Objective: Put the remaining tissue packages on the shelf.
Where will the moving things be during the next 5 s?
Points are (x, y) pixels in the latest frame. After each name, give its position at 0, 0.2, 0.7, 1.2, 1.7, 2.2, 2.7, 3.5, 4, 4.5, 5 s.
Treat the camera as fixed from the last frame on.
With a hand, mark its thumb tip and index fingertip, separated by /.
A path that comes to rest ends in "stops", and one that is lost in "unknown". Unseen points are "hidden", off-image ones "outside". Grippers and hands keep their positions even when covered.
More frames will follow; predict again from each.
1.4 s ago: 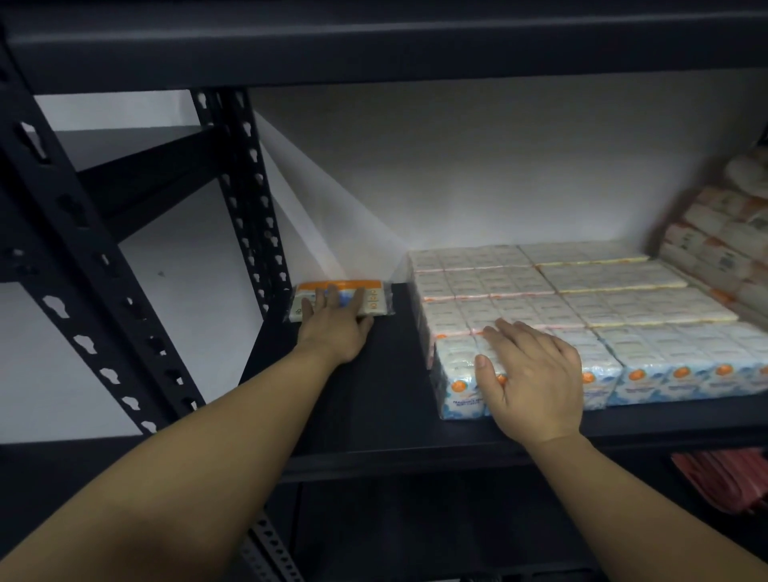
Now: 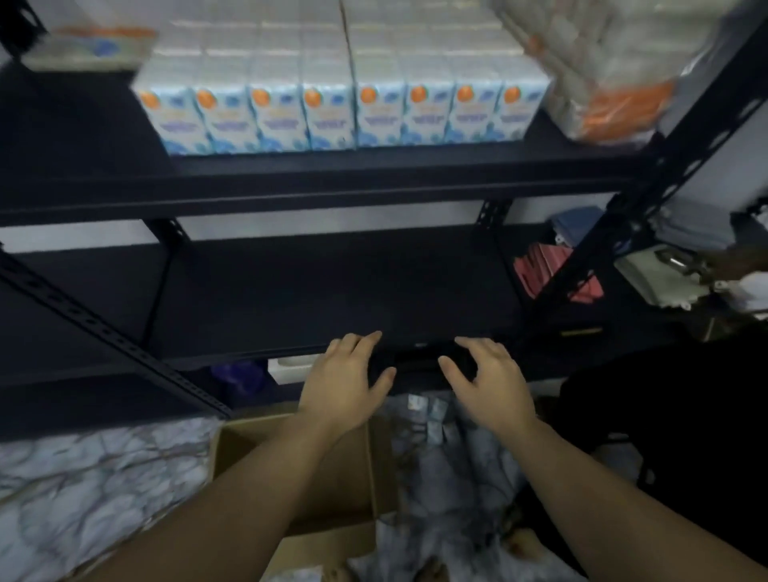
small blue pocket tissue pack: (434, 431) (434, 431) (434, 431) (436, 432) (438, 435) (451, 432) (435, 434) (54, 290) outside outside outside
small blue pocket tissue pack: (452, 431) (452, 431) (452, 431) (454, 431) (457, 433) (487, 423) (495, 431) (126, 261) (7, 120) (29, 134) (33, 116)
left hand: (391, 365)/(375, 328) (399, 391)/(388, 360) (438, 433)/(431, 418) (438, 436)/(429, 431) (439, 438)/(434, 436) (453, 435)/(443, 430) (439, 438)/(426, 427) (67, 298)/(57, 277) outside outside outside
right hand: (444, 359)/(456, 341) (454, 390)/(467, 382) (467, 435)/(477, 430) (453, 435)/(459, 432) (455, 435)/(460, 441) (483, 427)/(489, 425) (482, 436)/(497, 425) (155, 276)/(180, 252) (37, 129)/(74, 118) (39, 175)/(71, 138) (31, 146)/(65, 118)

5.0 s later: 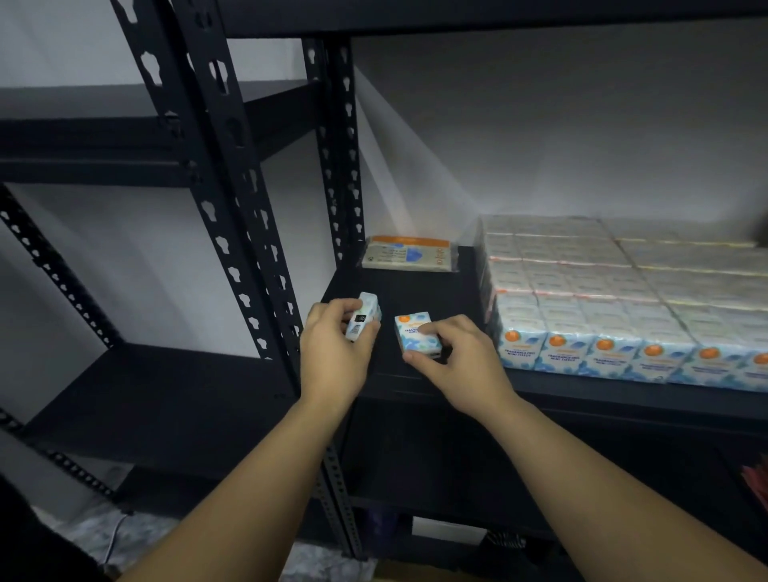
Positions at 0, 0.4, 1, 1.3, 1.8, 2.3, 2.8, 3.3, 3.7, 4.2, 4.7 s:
small blue pocket tissue pack: (364, 317) (376, 331) (372, 319) (383, 299) (388, 284) stops
small blue pocket tissue pack: (418, 334) (419, 333) (416, 324) (416, 300) (418, 286) stops
left hand: (375, 321)/(361, 305) (379, 346)/(382, 321) (378, 334)/(373, 320) (384, 309)/(372, 287) (391, 293)/(380, 273) (389, 293)/(382, 274) (392, 293)/(382, 270) (402, 386)/(389, 346) (476, 487)/(459, 434) outside outside
right hand: (407, 352)/(420, 327) (414, 349)/(424, 327) (412, 336)/(424, 319) (413, 311)/(425, 294) (416, 295)/(427, 280) (416, 297)/(427, 281) (415, 301)/(429, 280) (418, 381)/(434, 345) (529, 484)/(532, 441) outside outside

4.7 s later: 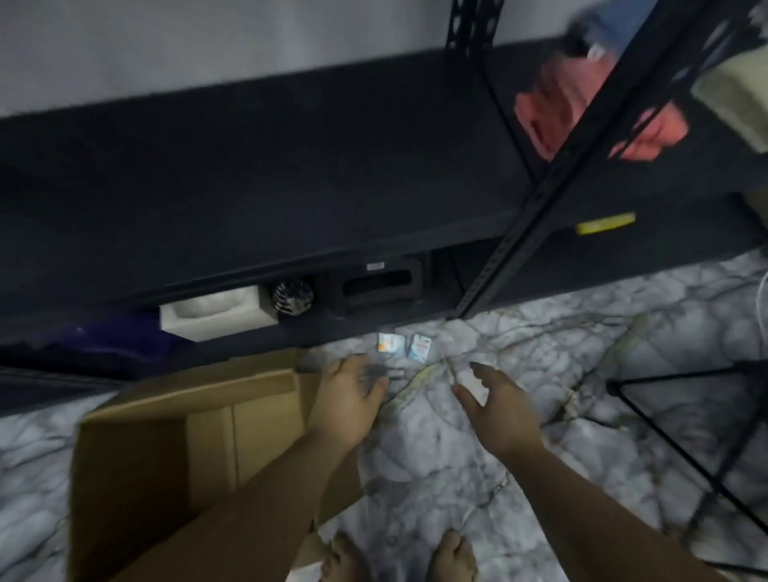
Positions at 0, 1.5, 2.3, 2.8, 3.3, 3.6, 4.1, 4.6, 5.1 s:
small blue pocket tissue pack: (390, 343) (396, 379) hidden hidden hidden hidden hidden hidden hidden
small blue pocket tissue pack: (419, 348) (437, 389) hidden hidden hidden hidden hidden hidden hidden
left hand: (384, 380)/(366, 361) (396, 379)/(388, 371) unknown
right hand: (454, 388)/(469, 364) (439, 381)/(445, 373) unknown

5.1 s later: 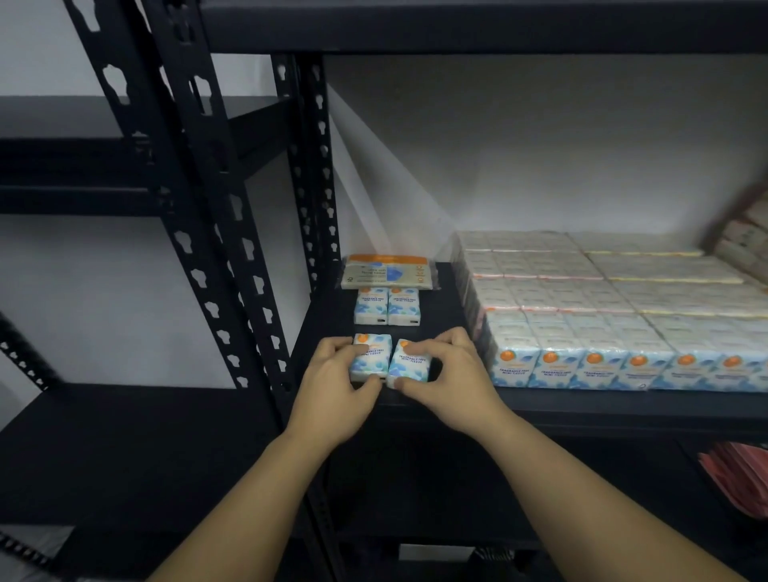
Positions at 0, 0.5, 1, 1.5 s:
small blue pocket tissue pack: (371, 358) (370, 337) stops
small blue pocket tissue pack: (409, 365) (404, 339) stops
left hand: (371, 374)/(362, 343) (369, 354)/(363, 333) (370, 351)/(363, 331) (373, 352)/(361, 322)
right hand: (394, 382)/(406, 346) (400, 352)/(414, 323) (401, 350)/(413, 322) (397, 352)/(417, 315)

